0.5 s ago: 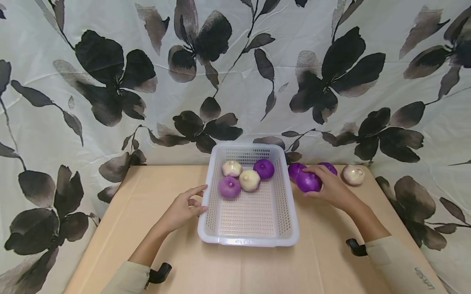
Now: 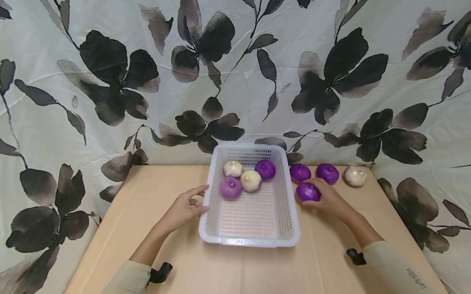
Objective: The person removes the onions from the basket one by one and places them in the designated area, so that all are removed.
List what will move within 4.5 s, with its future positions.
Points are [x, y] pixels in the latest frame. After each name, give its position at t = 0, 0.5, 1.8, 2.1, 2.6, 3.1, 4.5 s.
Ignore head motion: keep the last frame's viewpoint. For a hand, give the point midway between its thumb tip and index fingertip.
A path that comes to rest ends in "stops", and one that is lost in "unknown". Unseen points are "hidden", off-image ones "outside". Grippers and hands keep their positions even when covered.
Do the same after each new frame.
right hand: [304, 193] [301, 195] [309, 190] [310, 179] [290, 164] [258, 164] [225, 187]

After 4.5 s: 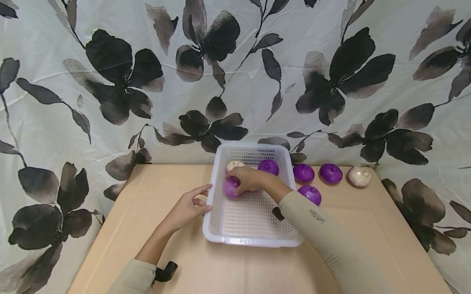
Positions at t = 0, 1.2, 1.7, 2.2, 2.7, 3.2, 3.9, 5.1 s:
light purple onion: [233, 188] [232, 193] [237, 184] [259, 173] [302, 170] [335, 181] [343, 197] [340, 199]
right hand: [228, 187] [226, 195] [231, 184] [254, 174] [298, 169] [333, 178] [345, 193] [343, 193]

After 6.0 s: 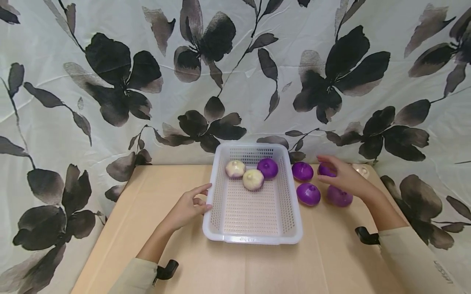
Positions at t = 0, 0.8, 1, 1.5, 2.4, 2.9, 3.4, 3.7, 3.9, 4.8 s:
white onion with purple streaks: [235, 169] [235, 169] [235, 169] [235, 169] [234, 169] [234, 170] [235, 160] [243, 154] [247, 153] [298, 160]
right hand: [317, 167] [266, 154] [257, 156] [242, 161] [232, 168] [230, 170] [232, 160] [240, 154] [245, 153] [297, 161]

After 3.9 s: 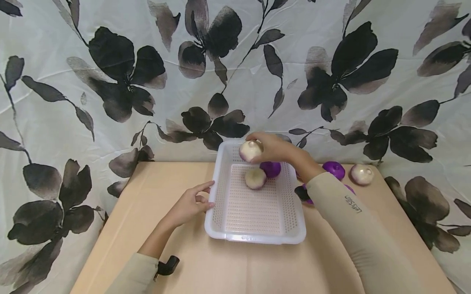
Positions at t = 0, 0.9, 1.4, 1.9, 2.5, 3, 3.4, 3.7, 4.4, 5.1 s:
white onion with purple streaks: [251, 151] [302, 159] [345, 166] [374, 185] [374, 197] stops
right hand: [248, 151] [301, 160] [344, 166] [374, 184] [375, 194] [376, 195] [381, 190] [378, 180] [318, 166] [273, 164]

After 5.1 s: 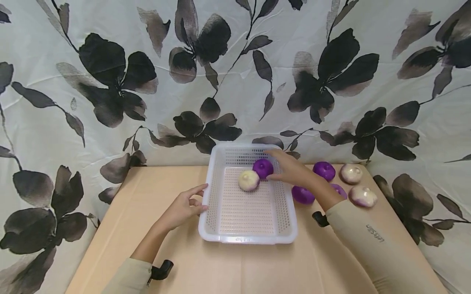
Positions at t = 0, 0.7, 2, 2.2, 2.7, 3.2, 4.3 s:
pale yellow onion: [249, 180] [246, 182] [244, 183] [244, 184] [245, 186] [251, 168] [304, 187]
right hand: [265, 165] [243, 177] [239, 180] [237, 183] [237, 185] [244, 168] [298, 186]

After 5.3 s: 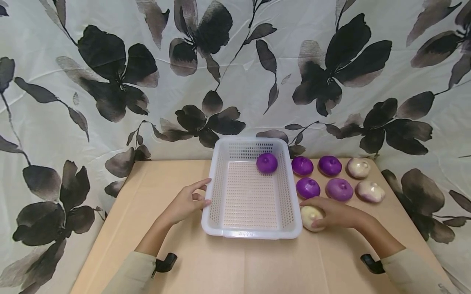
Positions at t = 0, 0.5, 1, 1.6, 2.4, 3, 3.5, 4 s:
right hand: [305, 216] [306, 215] [306, 214] [307, 213] [316, 210] [320, 187] [288, 164] [263, 153]

